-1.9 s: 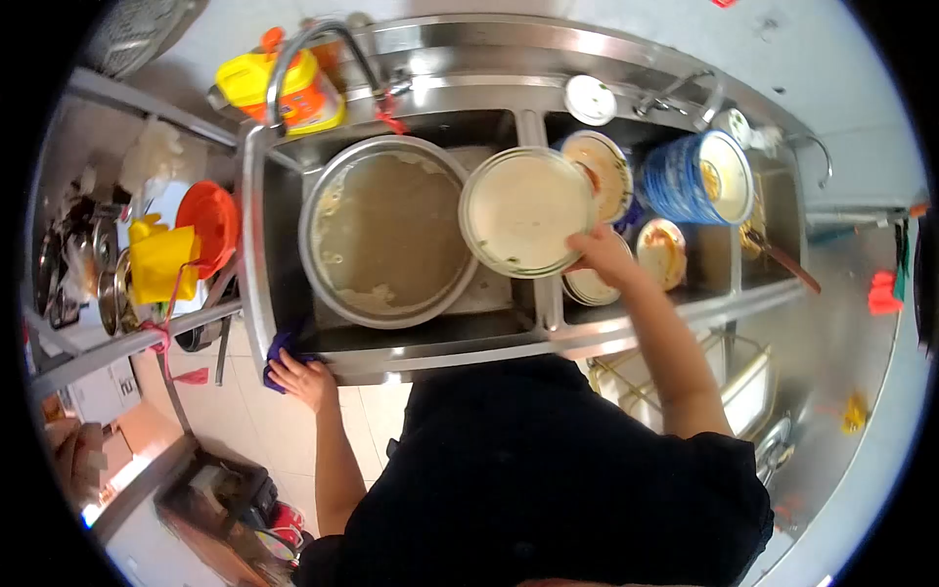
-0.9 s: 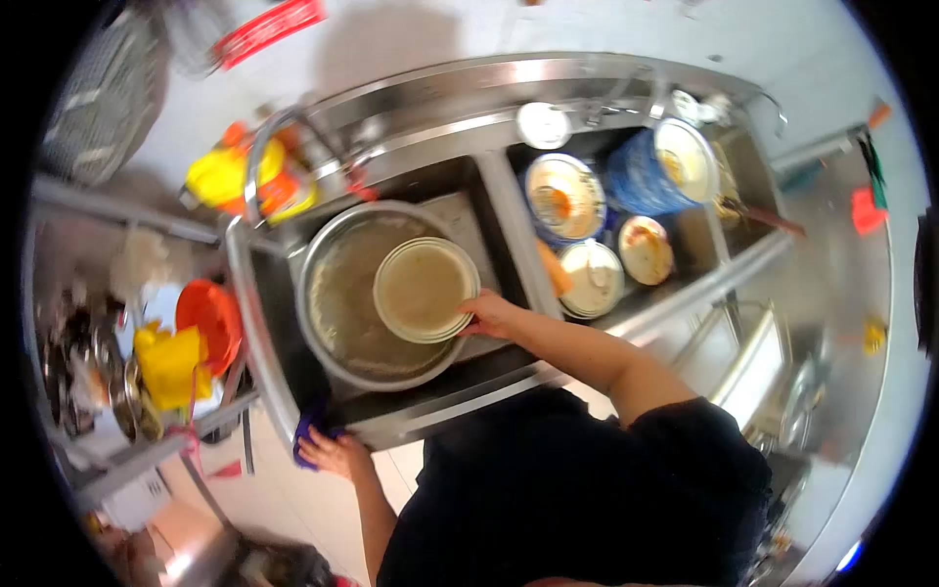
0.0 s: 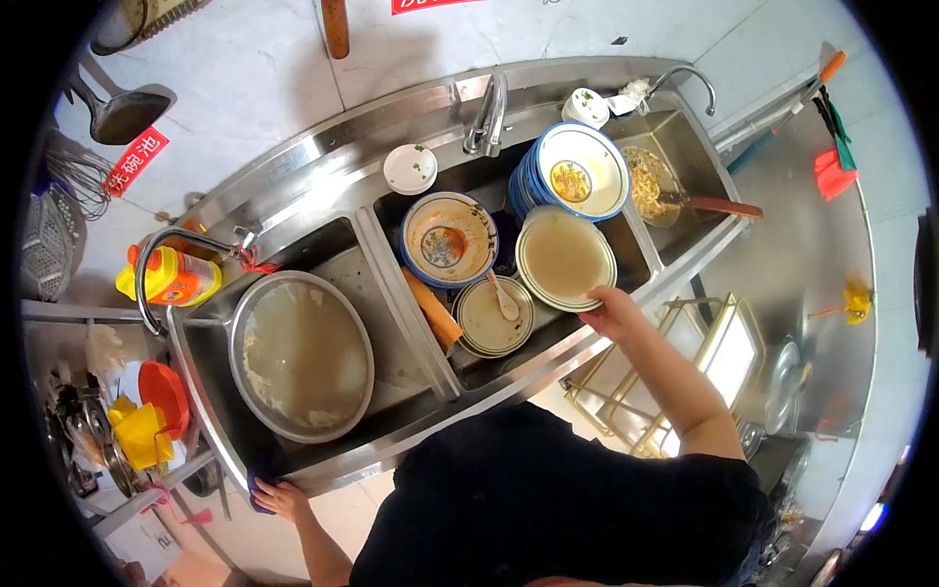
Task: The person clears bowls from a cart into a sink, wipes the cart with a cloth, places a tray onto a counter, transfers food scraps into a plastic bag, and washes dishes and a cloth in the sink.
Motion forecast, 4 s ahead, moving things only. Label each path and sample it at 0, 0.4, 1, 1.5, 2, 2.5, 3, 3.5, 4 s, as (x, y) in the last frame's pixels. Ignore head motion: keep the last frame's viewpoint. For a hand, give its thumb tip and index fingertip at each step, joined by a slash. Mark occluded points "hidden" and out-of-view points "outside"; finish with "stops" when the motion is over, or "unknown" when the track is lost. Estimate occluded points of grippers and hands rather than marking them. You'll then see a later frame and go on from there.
white bowl with green-striped rim: (565, 260) (576, 252) (548, 269) (548, 238) (391, 316) (287, 344) (301, 374) (455, 308) (584, 252)
right hand: (588, 291)/(581, 287) (610, 277)/(600, 278) (577, 247)/(569, 244) (573, 217)/(574, 216) (429, 296)/(430, 295) (321, 342)/(308, 323) (326, 375)/(326, 369) (490, 323)/(487, 311) (611, 276)/(603, 276)

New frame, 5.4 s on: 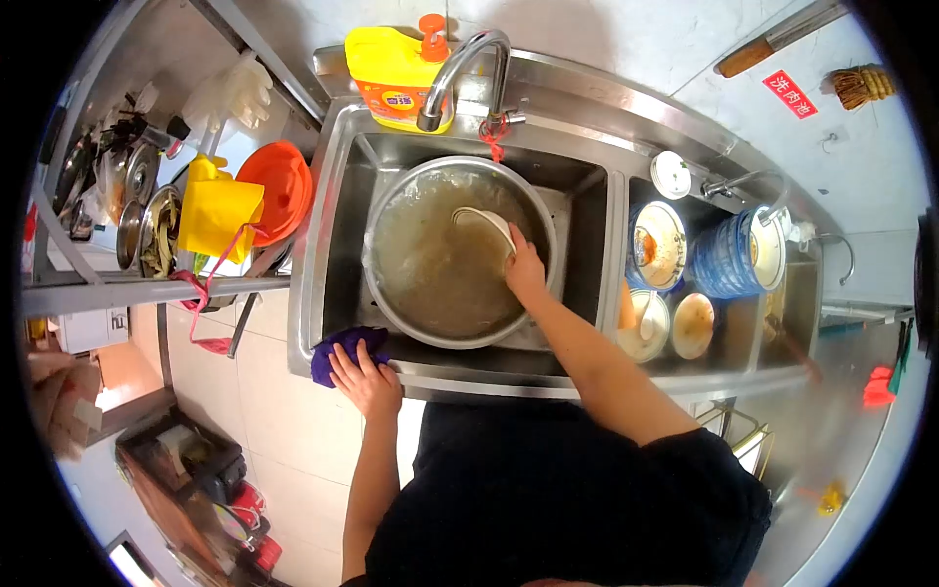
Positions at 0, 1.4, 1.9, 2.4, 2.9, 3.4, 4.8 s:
white bowl with green-striped rim: (483, 233) (704, 320) (706, 325) (646, 325) stops
purple cloth: (700, 277) (700, 277) (700, 277) (700, 277) (683, 267) (781, 299) (431, 243)
left hand: (380, 366)/(358, 342) (377, 363)/(367, 342) (377, 363)/(369, 341) (380, 367)/(368, 337) (401, 387)/(387, 360) (466, 334)/(465, 304) (423, 259)/(436, 260)
right hand: (515, 257)/(516, 227) (714, 343)/(715, 331) (722, 346)/(728, 327) (683, 324)/(684, 321) (672, 289)/(668, 286) (790, 308)/(779, 294) (425, 266)/(433, 260)

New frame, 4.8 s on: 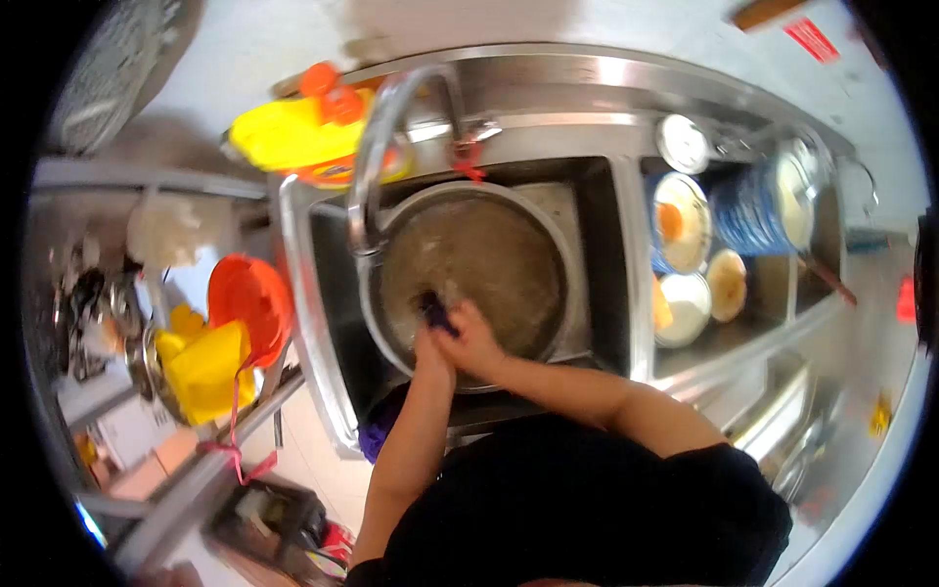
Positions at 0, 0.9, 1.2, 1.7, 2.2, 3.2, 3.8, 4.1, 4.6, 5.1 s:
purple cloth: (436, 313) (439, 344) (448, 306) (450, 341) (441, 318) (480, 314) (489, 344) (485, 312) (472, 348) (424, 405)
left hand: (433, 313)/(446, 310) (438, 317)/(446, 315) (433, 338)/(428, 333) (430, 316)/(453, 313) (439, 311)/(452, 306) (448, 320)/(451, 309) (443, 321)/(462, 314) (445, 324)/(448, 313) (448, 315)/(464, 309) (413, 353)/(431, 336)
right hand: (438, 337)/(444, 325) (449, 346)/(441, 329) (491, 265)/(495, 256) (442, 377)/(447, 365) (446, 324)/(448, 315) (471, 286)/(476, 272) (450, 370)/(453, 353) (479, 274)/(492, 265) (478, 344)/(470, 326) (461, 388)/(450, 360)

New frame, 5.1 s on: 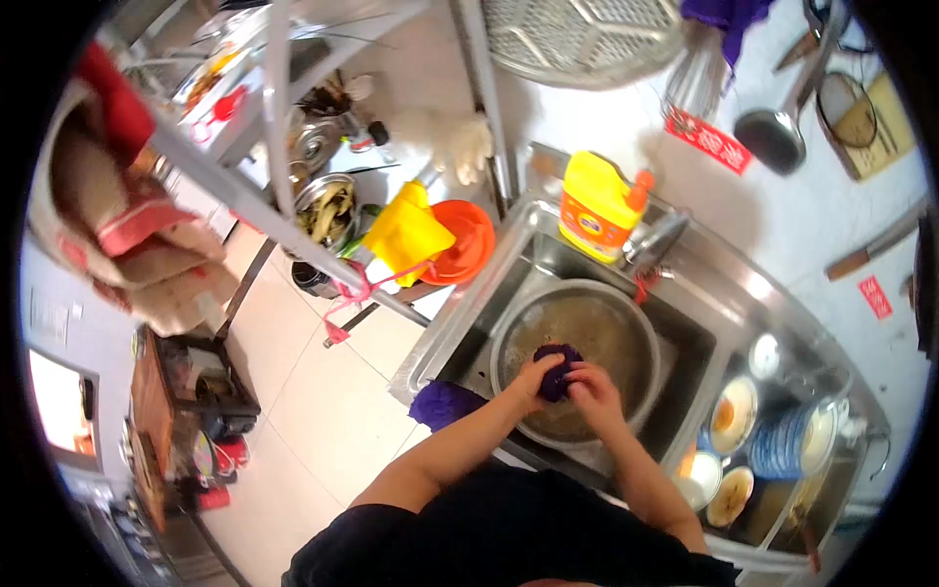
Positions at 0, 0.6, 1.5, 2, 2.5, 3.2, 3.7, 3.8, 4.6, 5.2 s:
purple cloth: (556, 371) (559, 457) (614, 454) (588, 506) (606, 494) (639, 469) (606, 460) (606, 464) (591, 540) outside
left hand: (557, 349)/(567, 352) (607, 394)/(620, 367) (578, 419)/(592, 388) (577, 428)/(604, 410) (575, 414)/(594, 402) (615, 407)/(623, 397) (572, 384)/(600, 369) (572, 384)/(605, 369) (554, 400)/(579, 386) (584, 510)/(577, 511)
right hand: (570, 388)/(577, 367) (588, 418)/(574, 403) (560, 407)/(563, 399) (539, 384)/(542, 375) (567, 397)/(574, 390) (627, 390)/(632, 376) (577, 414)/(607, 386) (573, 408)/(600, 384) (648, 458)/(655, 447) (582, 534)/(592, 506)

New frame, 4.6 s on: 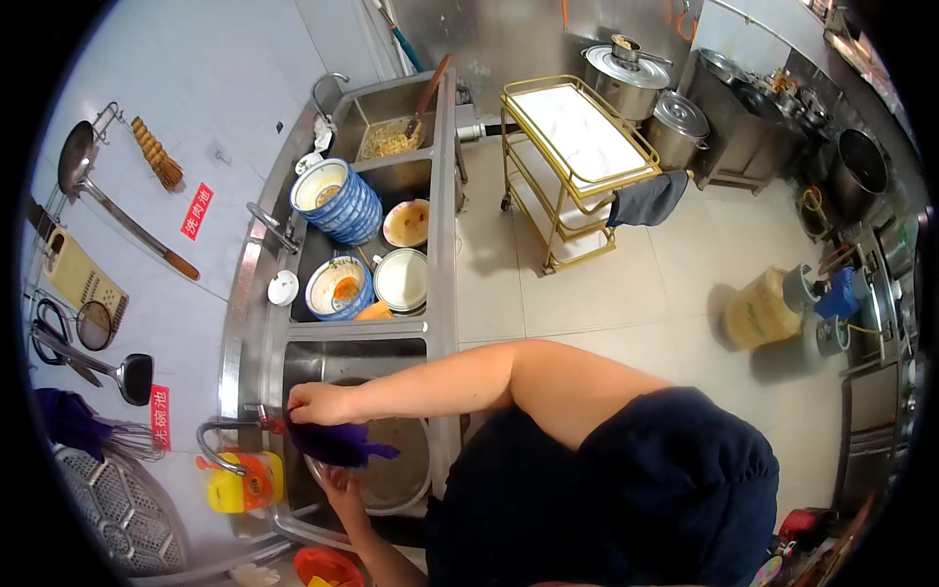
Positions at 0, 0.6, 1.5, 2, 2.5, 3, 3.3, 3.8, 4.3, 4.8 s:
purple cloth: (336, 442) (370, 454) (350, 384) (368, 362) (443, 337) stops
orange and white plastic bag: (376, 311) (376, 311) (376, 311) (376, 311) (376, 311) (376, 311) (362, 313) (340, 280) (350, 224) (370, 214)
left hand: (348, 477)/(333, 463) (358, 438)/(364, 440) (316, 408)/(297, 399) (366, 374)/(363, 357) (456, 337)/(422, 314) (403, 297)/(377, 298) (372, 300)/(364, 302) (318, 300)/(302, 294) (370, 232)/(357, 216) (361, 225)/(351, 229)
right hand: (295, 420)/(294, 414) (318, 462)/(312, 459) (325, 369)/(321, 369) (365, 395)/(345, 358) (499, 281)/(488, 285) (465, 236)/(456, 239) (439, 233)/(433, 239) (376, 203)/(366, 209) (346, 212)/(347, 218) (353, 218)/(353, 219)

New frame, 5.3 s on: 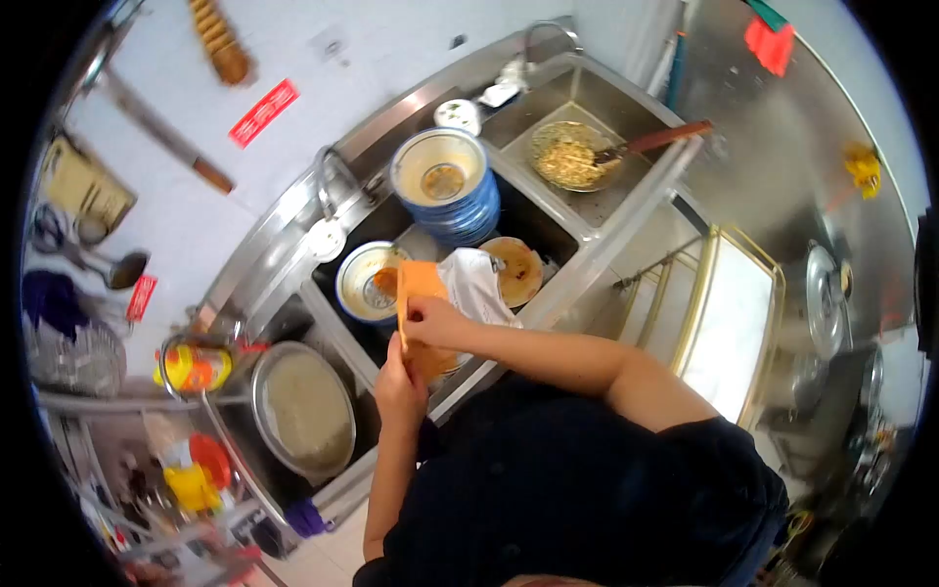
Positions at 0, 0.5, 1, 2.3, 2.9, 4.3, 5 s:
orange and white plastic bag: (445, 304) (378, 342) (331, 377) (278, 411) (292, 411) (375, 376) (386, 377)
gold-framed cart with white shelves: (719, 323) (719, 323) (719, 323) (719, 323) (719, 323) (702, 340) (717, 304)
left hand: (415, 360)/(394, 333) (376, 370)/(367, 355) (317, 414)/(322, 405) (267, 451)/(252, 432) (260, 446)/(260, 434) (336, 382)/(336, 371) (348, 390)/(348, 381)
right hand: (402, 325)/(409, 320) (379, 379)/(386, 370) (333, 410)/(334, 403) (268, 402)/(262, 397) (290, 413)/(283, 397) (694, 493)/(702, 489) (715, 428)/(717, 422)

